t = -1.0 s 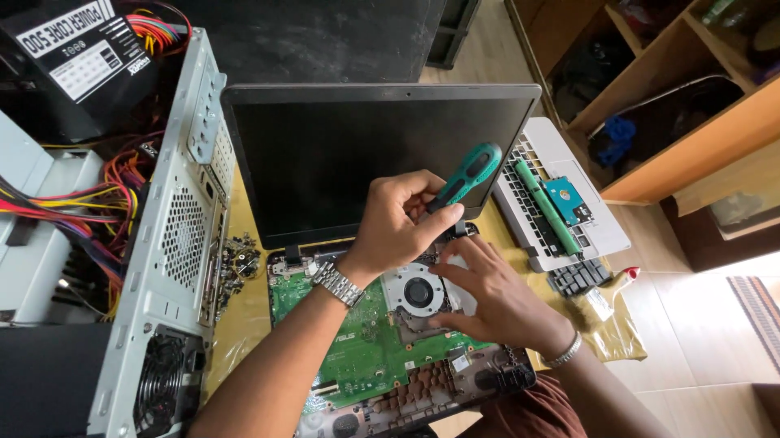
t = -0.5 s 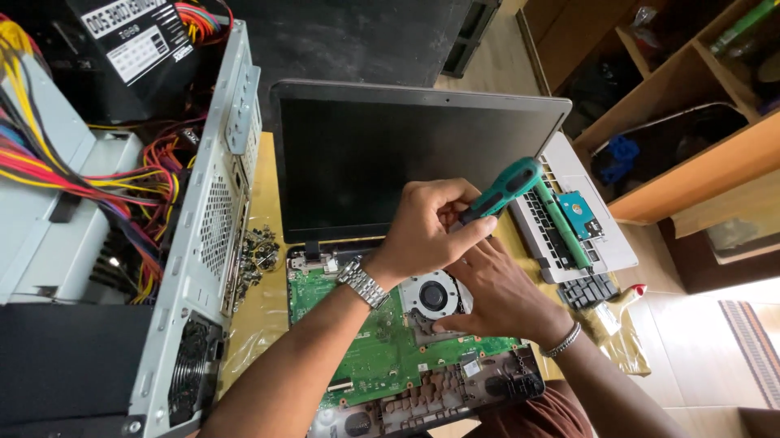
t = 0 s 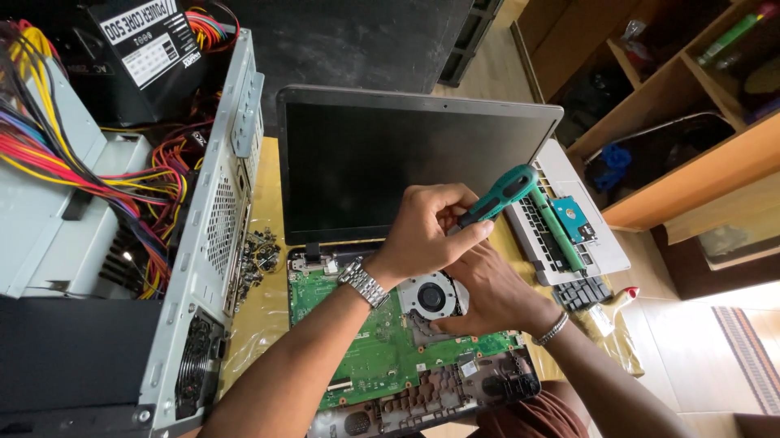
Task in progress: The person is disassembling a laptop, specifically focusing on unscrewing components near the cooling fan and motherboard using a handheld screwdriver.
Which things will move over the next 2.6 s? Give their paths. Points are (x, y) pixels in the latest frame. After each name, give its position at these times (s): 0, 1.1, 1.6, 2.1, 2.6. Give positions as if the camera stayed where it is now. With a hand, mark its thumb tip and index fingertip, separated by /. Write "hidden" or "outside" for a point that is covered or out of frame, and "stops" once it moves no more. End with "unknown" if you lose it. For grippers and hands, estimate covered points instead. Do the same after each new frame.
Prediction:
teal and black screwdriver: (494, 201) (487, 195) (504, 201) (494, 274) (505, 405)
left hand: (488, 226)/(479, 224) (483, 218)/(475, 218) (494, 229)/(492, 224) (475, 293)/(496, 267) (501, 388)/(514, 369)
right hand: (438, 327)/(433, 266) (438, 320)/(437, 267) (458, 365)/(454, 345) (467, 376)/(457, 350) (508, 433)/(497, 391)

